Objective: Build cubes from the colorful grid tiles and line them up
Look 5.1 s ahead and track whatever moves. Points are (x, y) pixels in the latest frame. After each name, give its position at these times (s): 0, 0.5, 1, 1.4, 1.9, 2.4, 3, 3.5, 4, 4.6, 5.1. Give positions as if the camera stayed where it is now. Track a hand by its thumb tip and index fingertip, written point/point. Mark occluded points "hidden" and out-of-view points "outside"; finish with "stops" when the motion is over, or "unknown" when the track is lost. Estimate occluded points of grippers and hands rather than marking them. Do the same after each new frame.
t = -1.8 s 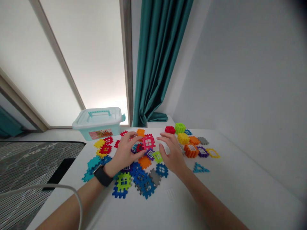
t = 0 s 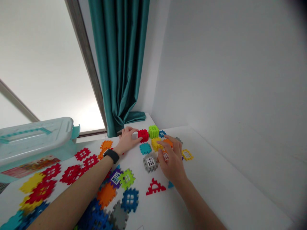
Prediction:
left hand: (141, 138)/(139, 132) (141, 138)/(139, 132) (141, 138)/(139, 133) (141, 138)/(139, 132) (140, 140)/(137, 132) (126, 153)/(127, 146) (97, 177)/(102, 172) (87, 198)/(92, 193) (89, 197)/(97, 189) (85, 189)/(84, 190) (93, 189)/(87, 188)
right hand: (162, 150)/(157, 143) (162, 150)/(158, 143) (162, 150)/(158, 143) (162, 150)/(157, 143) (161, 151)/(157, 144) (153, 156)/(148, 150) (128, 175)/(122, 173) (113, 183)/(110, 180) (114, 186)/(109, 176) stops

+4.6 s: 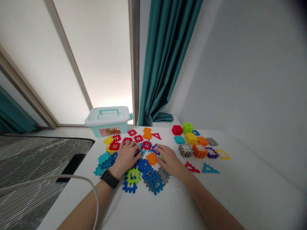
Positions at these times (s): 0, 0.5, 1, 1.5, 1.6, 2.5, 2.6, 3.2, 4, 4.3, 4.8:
light blue triangle tile: (144, 152) (144, 152) (143, 150) (142, 147) (141, 147) (153, 155) (154, 155) (154, 154) (153, 148) (152, 149) (153, 152)
left hand: (140, 152)/(138, 153) (144, 154)/(140, 153) (142, 153)/(140, 152) (137, 151)/(136, 148) (137, 152)/(136, 148) (145, 157)/(147, 155) (145, 156)/(147, 155) (144, 151)/(146, 152) (145, 153)/(146, 149) (145, 153)/(146, 149) (147, 157)/(147, 154)
right hand: (158, 158)/(154, 150) (158, 158)/(154, 150) (159, 158)/(154, 150) (159, 158)/(154, 149) (158, 156)/(154, 148) (158, 154)/(153, 154) (158, 155)/(153, 154) (159, 153)/(154, 153) (159, 151)/(157, 149) (158, 152)/(156, 151) (155, 156)/(152, 149)

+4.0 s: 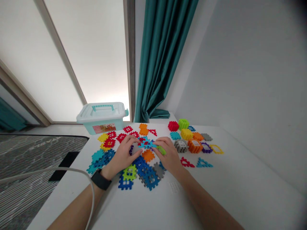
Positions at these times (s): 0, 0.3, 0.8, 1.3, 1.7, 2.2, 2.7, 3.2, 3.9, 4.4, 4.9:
light blue triangle tile: (146, 144) (145, 146) (147, 148) (147, 149) (147, 148) (146, 148) (147, 148) (160, 157) (197, 167) (201, 169) (202, 165)
left hand: (140, 149)/(142, 145) (140, 150)/(141, 145) (142, 153)/(143, 150) (144, 154)/(144, 147) (143, 153)/(144, 147) (143, 153)/(144, 147) (143, 153)/(145, 148) (158, 161)/(159, 155) (193, 173)/(197, 165) (195, 177)/(196, 167) (197, 174)/(198, 164)
right hand: (154, 147)/(152, 146) (153, 149)/(151, 147) (150, 152)/(147, 145) (150, 153)/(147, 145) (150, 153)/(147, 145) (150, 152)/(149, 147) (151, 152)/(149, 146) (162, 161)/(160, 155) (199, 172)/(197, 165) (205, 174)/(202, 167) (205, 170)/(203, 164)

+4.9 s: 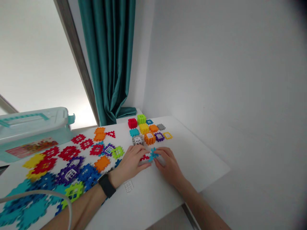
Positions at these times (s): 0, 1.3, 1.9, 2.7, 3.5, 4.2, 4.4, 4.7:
light blue triangle tile: (153, 155) (155, 152) stops
left hand: (150, 165)/(150, 155) (148, 170)/(152, 161) (149, 170)/(153, 160) (118, 166)/(121, 160) (87, 168)/(90, 169) (90, 169)/(94, 169) stops
right hand: (156, 158)/(154, 154) (158, 155)/(157, 153) (159, 154)/(158, 152) (133, 160)/(130, 161) (104, 167)/(100, 167) (107, 168)/(104, 170) (107, 166)/(104, 169) (107, 164)/(104, 168)

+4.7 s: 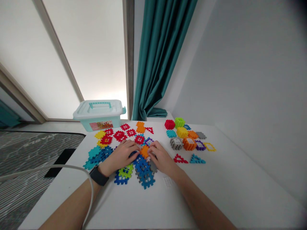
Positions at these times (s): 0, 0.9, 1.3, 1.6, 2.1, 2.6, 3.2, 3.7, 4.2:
blue square grid tile: (138, 160) (135, 156) (133, 155) (133, 154) (141, 151) (142, 150) (145, 147) (145, 149) (143, 151)
left hand: (138, 154)/(140, 153) (134, 161)/(141, 153) (130, 161)/(139, 149) (131, 160)/(137, 151) (141, 158)/(143, 144) (143, 157)/(143, 144) (139, 152)/(140, 142) (139, 150)/(141, 151) (139, 145)/(138, 151)
right hand: (150, 154)/(148, 156) (150, 154)/(146, 155) (146, 161)/(142, 158) (147, 158)/(143, 156) (150, 154)/(143, 151) (147, 157)/(144, 153) (149, 154)/(147, 152) (152, 149)/(147, 148) (151, 152)/(145, 146)

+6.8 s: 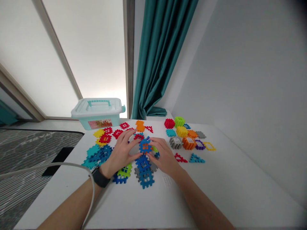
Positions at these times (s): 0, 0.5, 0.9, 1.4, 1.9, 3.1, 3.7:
left hand: (140, 151)/(142, 141) (141, 152)/(142, 140) (140, 151)/(141, 140) (141, 152)/(142, 140) (137, 150)/(141, 139) (140, 148)/(141, 151) (141, 149)/(142, 148)
right hand: (149, 153)/(147, 146) (149, 153)/(147, 144) (149, 154)/(148, 142) (151, 152)/(150, 142) (152, 151)/(151, 143) (152, 147)/(152, 151) (151, 149)/(149, 150)

